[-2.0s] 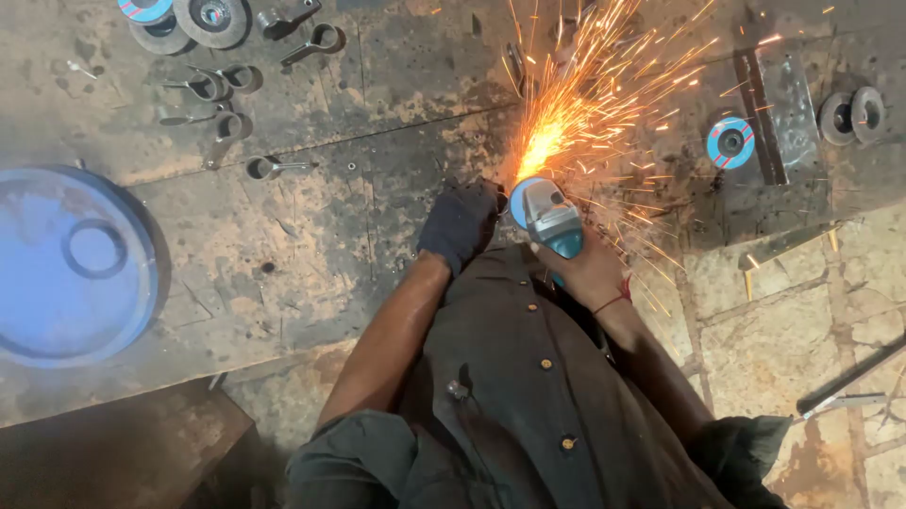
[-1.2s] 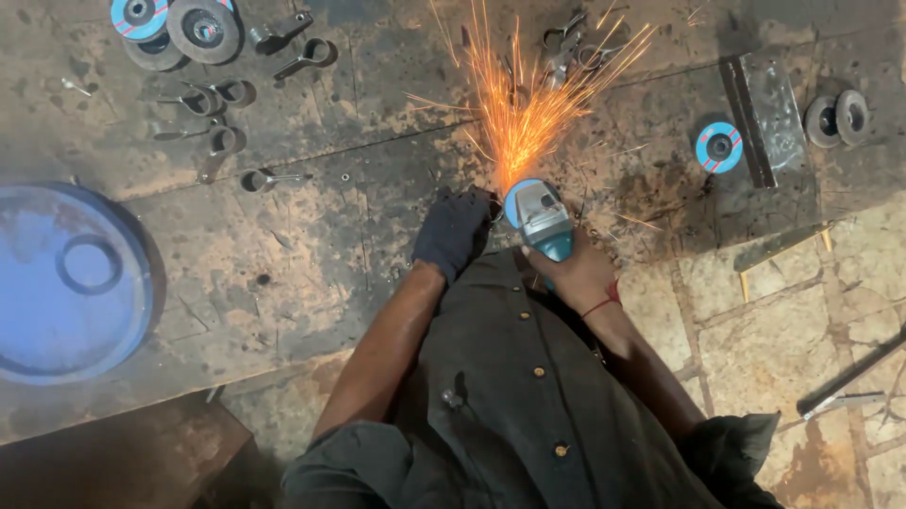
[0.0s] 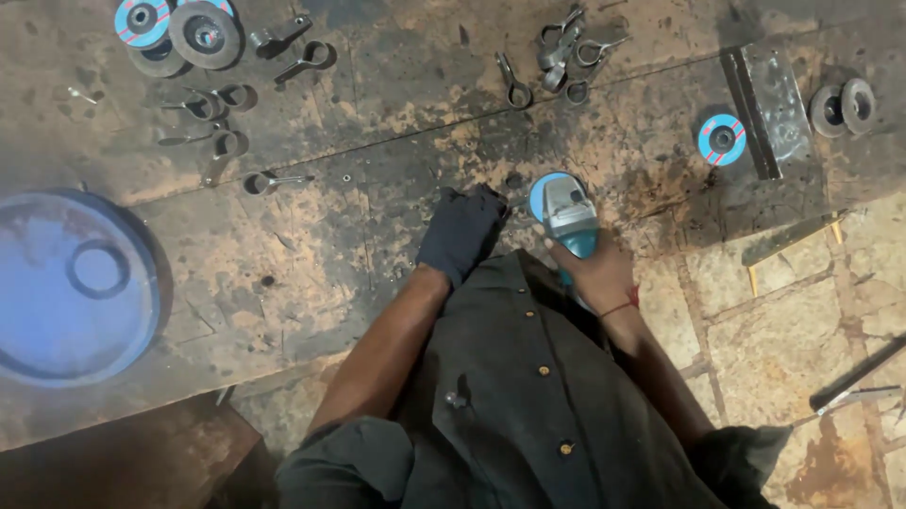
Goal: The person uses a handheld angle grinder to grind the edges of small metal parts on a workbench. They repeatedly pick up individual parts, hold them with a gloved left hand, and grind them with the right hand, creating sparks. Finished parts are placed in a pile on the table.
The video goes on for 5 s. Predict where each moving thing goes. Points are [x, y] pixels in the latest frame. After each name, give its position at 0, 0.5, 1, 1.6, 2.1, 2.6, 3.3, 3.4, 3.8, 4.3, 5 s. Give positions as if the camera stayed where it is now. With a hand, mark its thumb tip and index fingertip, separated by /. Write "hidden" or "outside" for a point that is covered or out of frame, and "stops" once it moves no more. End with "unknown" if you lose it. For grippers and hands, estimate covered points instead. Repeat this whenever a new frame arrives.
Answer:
teal angle grinder with blue disc: [569, 219] [580, 225] [554, 221] [554, 218] [552, 221] [552, 222] [575, 227] [575, 226] [570, 219] [557, 204] [554, 200]
left hand: [493, 217]/[494, 211] [505, 235]/[483, 194] [499, 221]/[491, 200] [489, 218]/[485, 197] [494, 215]/[490, 194] [501, 218]/[490, 198] [500, 207]/[501, 193] [495, 209]/[493, 195] [490, 203]/[489, 194] [491, 217]/[492, 197] [489, 210]/[488, 197]
right hand: [548, 245]/[588, 237] [562, 252]/[591, 241] [539, 248]/[576, 242] [540, 247]/[574, 235] [537, 251]/[579, 241] [538, 253]/[579, 244] [557, 255]/[589, 245] [556, 255]/[592, 248] [553, 244]/[587, 239] [540, 230]/[571, 216] [539, 228]/[571, 211]

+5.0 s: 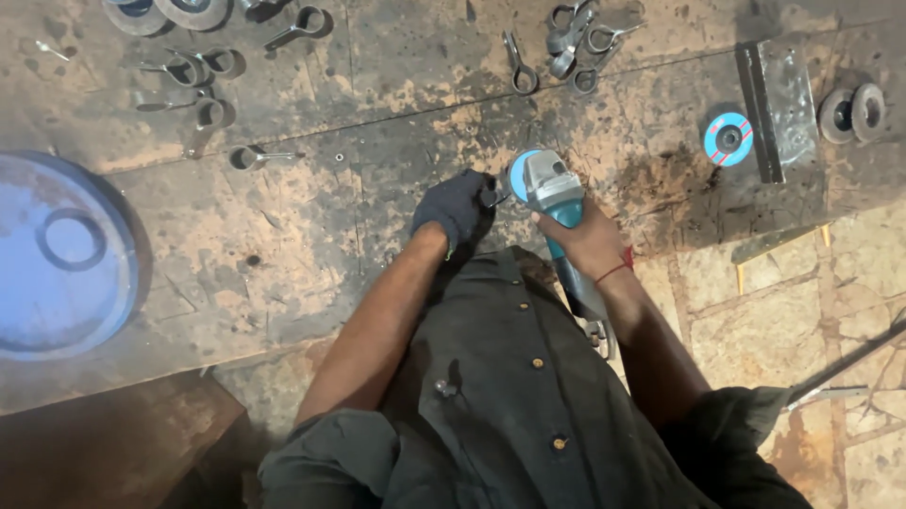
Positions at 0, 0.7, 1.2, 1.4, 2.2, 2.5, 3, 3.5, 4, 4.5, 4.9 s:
teal angle grinder with blue disc: [553, 192] [558, 214] [549, 214] [548, 201] [524, 190] [518, 194] [522, 188] [587, 196] [623, 203] [625, 207] [605, 189]
looped metal clamp: [494, 195] [484, 196] [479, 200] [477, 205] [471, 211] [467, 215] [489, 214] [511, 162] [478, 67] stops
looped metal clamp: [299, 27] [299, 27] [299, 27] [299, 27] [299, 27] [299, 27] [299, 27] [299, 27] [299, 27] [307, 84] [458, 178]
left hand: [487, 200]/[485, 187] [467, 204]/[471, 186] [468, 205]/[473, 191] [470, 204]/[474, 182] [459, 176]/[470, 203] [463, 206]/[457, 183] [455, 205]/[448, 179] [484, 160]/[466, 147] [357, 105]/[340, 109] [335, 88]/[320, 98] [459, 211]/[438, 180]
right hand: [537, 220]/[569, 205] [542, 242]/[566, 232] [536, 240]/[558, 228] [532, 225]/[561, 218] [512, 220]/[549, 190] [509, 226]/[545, 200] [514, 221]/[552, 200] [564, 230]/[600, 213] [606, 232]/[618, 212] [610, 240]/[621, 225] [590, 223]/[611, 207]

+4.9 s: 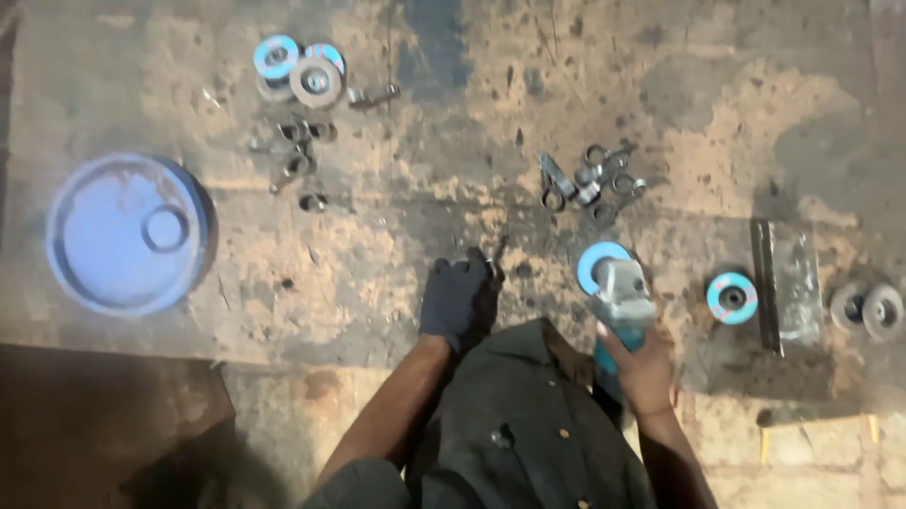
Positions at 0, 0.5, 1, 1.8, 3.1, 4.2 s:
teal angle grinder with blue disc: [621, 301] [555, 288] [551, 288] [545, 291] [541, 294] [537, 294]
looped metal clamp: [494, 262] [482, 291] [472, 306] [459, 298] [459, 294] [457, 289]
left hand: [489, 290]/[477, 259] [490, 300]/[485, 271] [491, 302]/[485, 269] [489, 298]/[484, 288] stops
right hand: [603, 328]/[625, 319] [540, 318]/[581, 305] [536, 316]/[578, 308] [538, 324]/[578, 312] [531, 326]/[571, 312] [524, 325]/[557, 305]

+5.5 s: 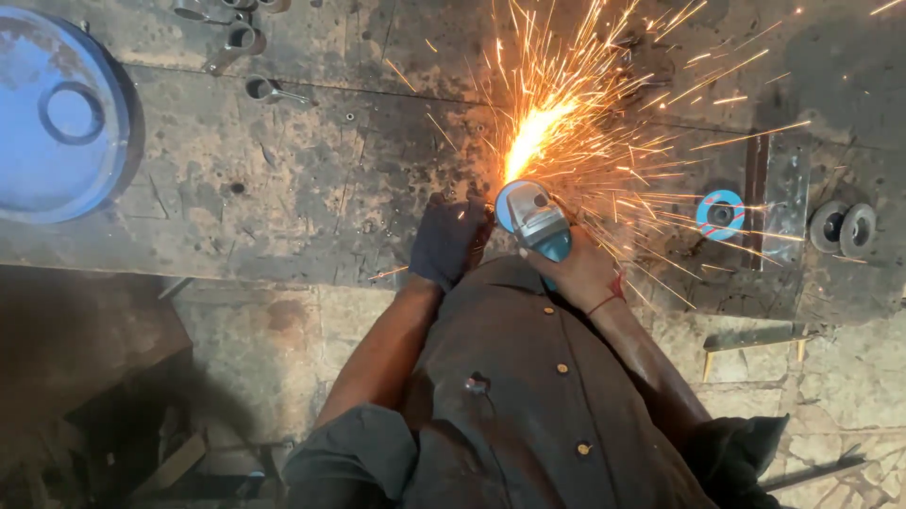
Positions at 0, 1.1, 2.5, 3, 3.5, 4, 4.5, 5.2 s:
teal angle grinder with blue disc: [538, 223] [543, 218] [541, 222] [548, 218] [533, 220] [573, 213] [568, 215] [557, 215]
left hand: [491, 221]/[481, 216] [489, 227]/[489, 215] [483, 234]/[481, 207] [484, 230]/[479, 199] [483, 228]/[479, 214] [479, 222]/[476, 207] [475, 206]/[469, 176] [490, 216]/[485, 205]
right hand: [524, 257]/[562, 240] [527, 253]/[565, 240] [524, 254]/[565, 239] [531, 248]/[577, 228] [522, 251]/[568, 232] [550, 244]/[599, 201] [548, 246]/[593, 214] [538, 247]/[580, 231]

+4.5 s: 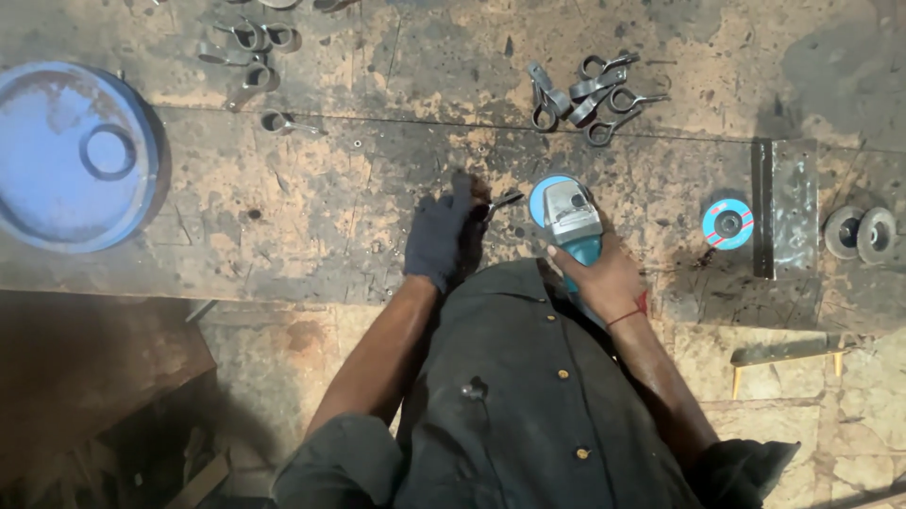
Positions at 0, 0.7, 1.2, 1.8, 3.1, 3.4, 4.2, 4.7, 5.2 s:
teal angle grinder with blue disc: [572, 223] [561, 224] [554, 226] [554, 227] stops
left hand: [479, 216]/[473, 188] [495, 226]/[490, 216] [491, 231]/[495, 218] [490, 229]/[492, 218] [493, 230]/[496, 227] [492, 230]/[490, 229] [493, 227]/[486, 220] [489, 224]/[491, 219] [488, 233]/[491, 222]
right hand: [553, 253]/[598, 221] [543, 254]/[585, 238] [540, 258]/[582, 248] [541, 258]/[581, 249] [539, 260]/[575, 237] [538, 261]/[576, 250] [533, 264]/[574, 252] stops

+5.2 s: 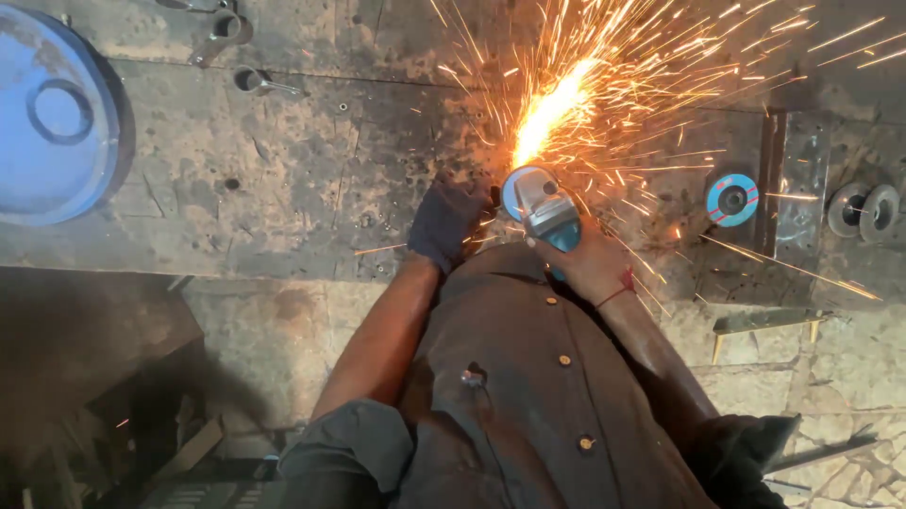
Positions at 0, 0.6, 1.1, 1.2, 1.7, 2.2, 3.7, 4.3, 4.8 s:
teal angle grinder with blue disc: [546, 212] [545, 212] [543, 211] [542, 210] [544, 210] [541, 210] [548, 201] stops
left hand: [483, 214]/[486, 203] [487, 208]/[481, 194] [480, 202]/[479, 190] [479, 200]/[478, 175] [489, 204]/[485, 185] [475, 211]/[478, 187] [486, 208]/[486, 181] [483, 206]/[490, 188] [490, 209]/[494, 203]
right hand: [535, 246]/[566, 228] [528, 248]/[562, 220] [528, 248]/[562, 225] [528, 247]/[564, 227] [528, 246]/[567, 225] [529, 246]/[566, 225] [532, 234]/[576, 212] [529, 229]/[574, 201] [531, 227]/[577, 200]

